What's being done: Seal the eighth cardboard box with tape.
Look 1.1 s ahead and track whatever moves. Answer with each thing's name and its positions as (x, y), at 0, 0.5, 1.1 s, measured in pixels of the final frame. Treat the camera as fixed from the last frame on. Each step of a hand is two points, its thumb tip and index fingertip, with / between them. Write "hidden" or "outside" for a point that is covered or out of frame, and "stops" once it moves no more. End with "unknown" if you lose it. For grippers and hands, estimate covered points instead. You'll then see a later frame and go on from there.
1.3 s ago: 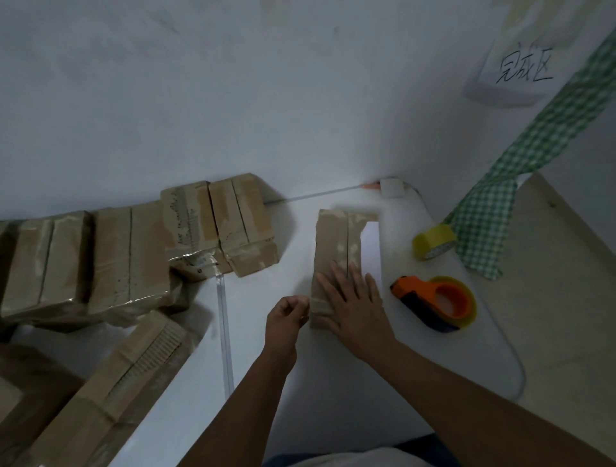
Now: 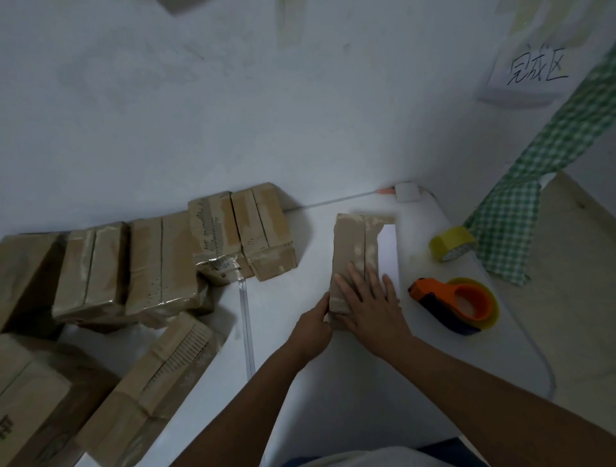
cardboard box with white label: (364, 266) (364, 269) (346, 276)
left hand: (329, 317)/(333, 288) (340, 321)/(330, 285) (360, 322)/(351, 274)
right hand: (338, 312)/(341, 273) (349, 299)/(352, 261) (395, 297)/(400, 276)

